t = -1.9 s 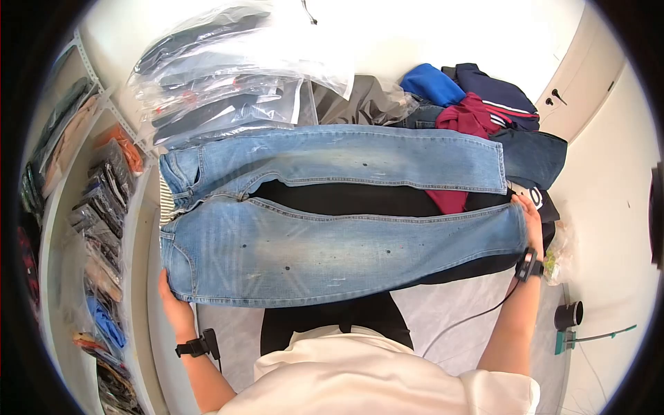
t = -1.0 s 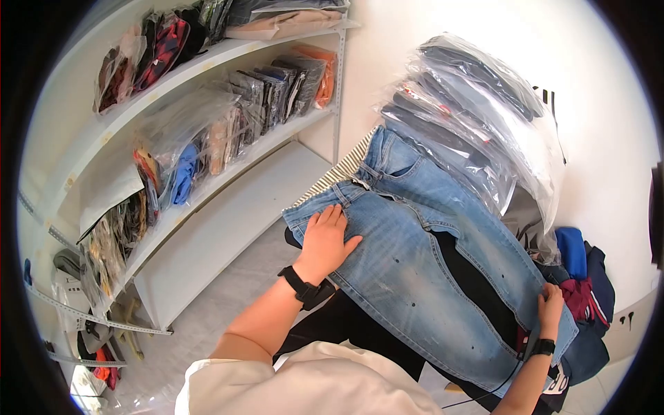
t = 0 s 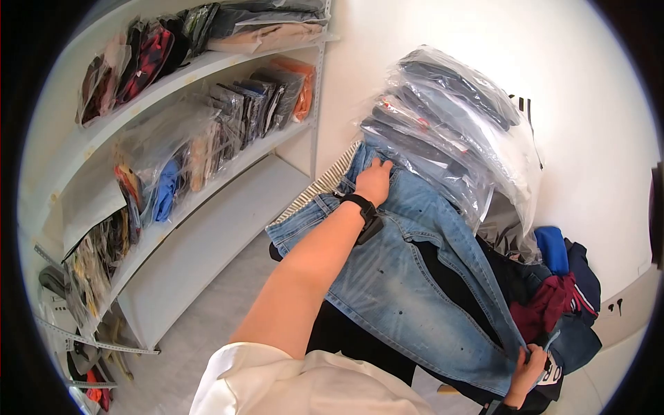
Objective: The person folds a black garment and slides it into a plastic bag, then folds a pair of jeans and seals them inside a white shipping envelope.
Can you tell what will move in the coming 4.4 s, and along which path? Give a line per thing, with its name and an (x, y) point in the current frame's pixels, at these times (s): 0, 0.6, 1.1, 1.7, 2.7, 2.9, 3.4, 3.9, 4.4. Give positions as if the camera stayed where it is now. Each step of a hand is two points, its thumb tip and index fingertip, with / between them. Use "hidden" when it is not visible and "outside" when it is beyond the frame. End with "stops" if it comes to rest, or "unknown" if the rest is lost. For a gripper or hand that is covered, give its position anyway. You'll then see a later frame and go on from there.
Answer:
light blue jeans: (410, 265) (404, 269) (403, 274) (438, 331) (445, 321) (431, 309) (442, 307) (461, 283) (422, 298)
left hand: (379, 180)/(388, 163) (386, 180)/(395, 172) (303, 218)/(315, 202) (282, 238)/(285, 236) (312, 262)/(302, 256) (303, 259)/(299, 256) (318, 219)/(303, 233) (326, 215)/(314, 225) (399, 282)/(403, 266)
right hand: (523, 352)/(529, 349) (508, 387)/(514, 376) (508, 400)/(519, 387) (504, 409)/(499, 402) (521, 393)/(514, 393) (525, 384)/(517, 386) (576, 330)/(571, 325) (557, 348)/(551, 349) (539, 365)/(540, 361)

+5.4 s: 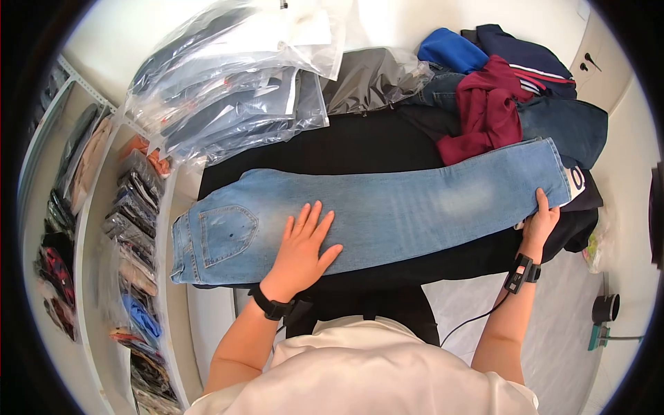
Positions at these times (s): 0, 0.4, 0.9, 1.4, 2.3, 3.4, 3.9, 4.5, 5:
light blue jeans: (368, 218) (338, 213) (265, 228) (269, 232) (217, 229) (191, 255) (318, 227) (398, 225) (400, 222)
left hand: (338, 249)/(333, 215) (379, 260)/(381, 228) (250, 227)/(285, 219) (260, 241)/(239, 212) (301, 270)/(252, 224) (194, 280)/(219, 275) (220, 274)/(240, 240) (302, 268)/(311, 258) (173, 288)/(169, 282)
right hand: (541, 190)/(544, 181) (545, 184)/(552, 176) (314, 288)/(294, 271) (379, 239)/(383, 214) (199, 208)/(207, 180) (212, 238)/(214, 225) (425, 207)/(411, 174) (347, 233)/(341, 202) (334, 238)/(333, 212)

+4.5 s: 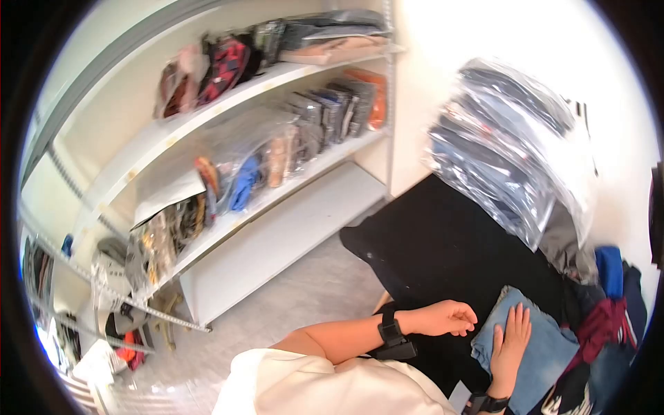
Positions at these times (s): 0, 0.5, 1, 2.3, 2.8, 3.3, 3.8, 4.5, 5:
white zip bag with clear front: (168, 189) (168, 189) (168, 189) (370, 248) (429, 284) (465, 285) (444, 278) (449, 281) (434, 253)
left hand: (467, 325)/(473, 323) (338, 222)/(340, 214) (264, 198)/(256, 186) (439, 297)/(465, 274) (470, 318)/(489, 284) (458, 357)/(457, 350) (454, 329)/(446, 324) (374, 263)/(369, 240) (374, 221)/(382, 208)
right hand: (501, 330)/(516, 310) (504, 328)/(514, 313) (504, 326)/(512, 313) (458, 331)/(470, 312) (481, 320)/(480, 314) (523, 317)/(520, 310) (470, 332)/(484, 313) (494, 333)/(510, 315) (493, 339)/(516, 318)

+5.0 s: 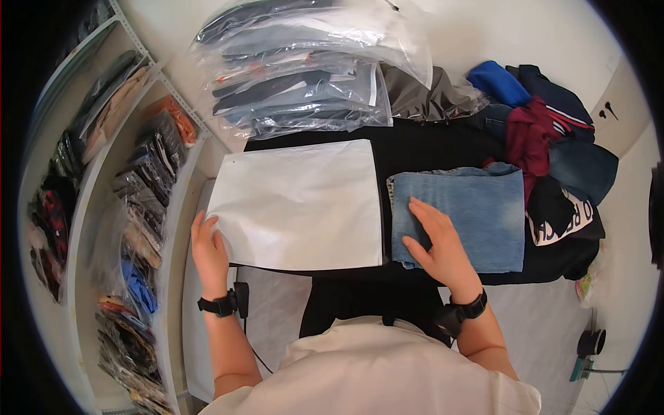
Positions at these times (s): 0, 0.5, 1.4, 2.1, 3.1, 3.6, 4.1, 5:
light blue jeans: (459, 220) (459, 220) (461, 199) (410, 158) (316, 171) (462, 179) (398, 266) (391, 244)
white zip bag with clear front: (299, 207) (296, 199) (296, 199) (296, 199) (300, 220) (293, 200) (272, 195) (271, 203)
left hand: (217, 235)/(214, 218) (366, 259)/(373, 233) (429, 228)/(426, 204) (392, 269)/(374, 233) (390, 262)/(381, 254) (353, 246)/(353, 240) (335, 273)/(312, 232) (354, 263)/(371, 215)
right hand: (410, 243)/(414, 206) (465, 271)/(450, 231) (482, 233)/(462, 171) (441, 187)/(440, 131) (327, 191)/(328, 142) (477, 214)/(495, 161) (431, 285)/(418, 227) (394, 261)/(386, 209)

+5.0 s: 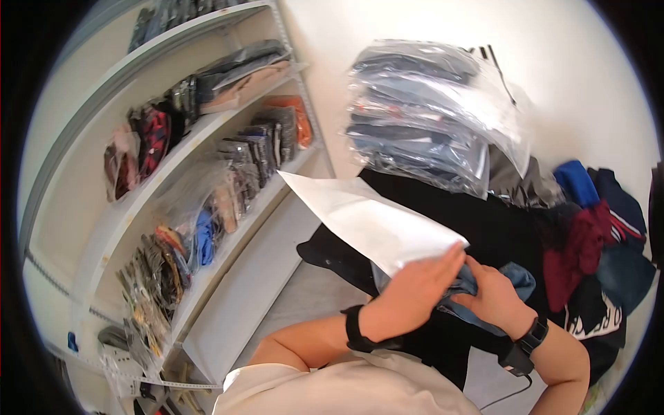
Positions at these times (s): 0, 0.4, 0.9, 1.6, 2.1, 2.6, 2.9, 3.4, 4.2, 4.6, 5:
light blue jeans: (462, 285) (518, 274) (460, 282) (395, 286) (378, 277) hidden hidden hidden hidden hidden hidden
white zip bag with clear front: (379, 223) (402, 219) (393, 210) (395, 233) (396, 234) (400, 236) (414, 241) (422, 254) (424, 267) (435, 267) (435, 273)
left hand: (433, 288)/(462, 254) (455, 307)/(495, 276) (456, 332)/(495, 309) (433, 312)/(457, 289) (421, 320)/(454, 291) (406, 305)/(430, 295) (430, 322)/(448, 305) (398, 293)/(402, 288) (364, 311)/(378, 267) (389, 335)/(398, 327) (450, 351)/(451, 359)
right hand: (457, 301)/(465, 259) (456, 277)/(455, 255) (442, 279)/(441, 257) (449, 306)/(455, 283) (431, 289)/(433, 264) (472, 263)/(478, 242) (500, 227)/(500, 215) (475, 273)/(476, 267) (491, 302)/(488, 288) (476, 327)/(471, 337) (468, 340)/(463, 348)

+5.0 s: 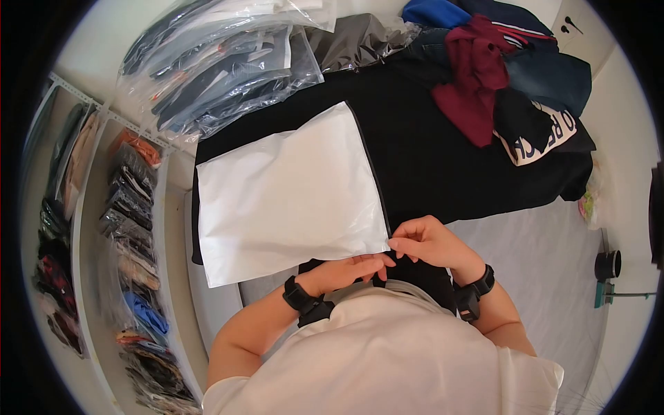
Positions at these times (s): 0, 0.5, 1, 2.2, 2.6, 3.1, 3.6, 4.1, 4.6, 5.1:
light blue jeans: hidden hidden hidden hidden hidden (246, 232) (268, 149) (280, 145) (288, 144) (280, 147)
white zip bag with clear front: (290, 199) (303, 194) (303, 192) (298, 199) (293, 198) (220, 200) (268, 149) (280, 145) (288, 144) (279, 145)
left hand: (382, 263)/(392, 267) (384, 246)/(392, 261) (387, 247)/(395, 256) (389, 258)/(396, 266) (268, 245)/(289, 236) (172, 209)/(180, 189) (257, 186)/(244, 160) (263, 188)/(250, 165) (259, 206)/(271, 206) (263, 161)/(272, 156)
right hand: (391, 242)/(394, 252) (396, 244)/(396, 252) (390, 230)/(394, 244) (390, 231)/(391, 238) (402, 200)/(401, 197) (404, 126)/(380, 118) (340, 155)/(335, 115) (331, 182)/(330, 144) (370, 108)/(373, 109) (367, 123)/(364, 119)

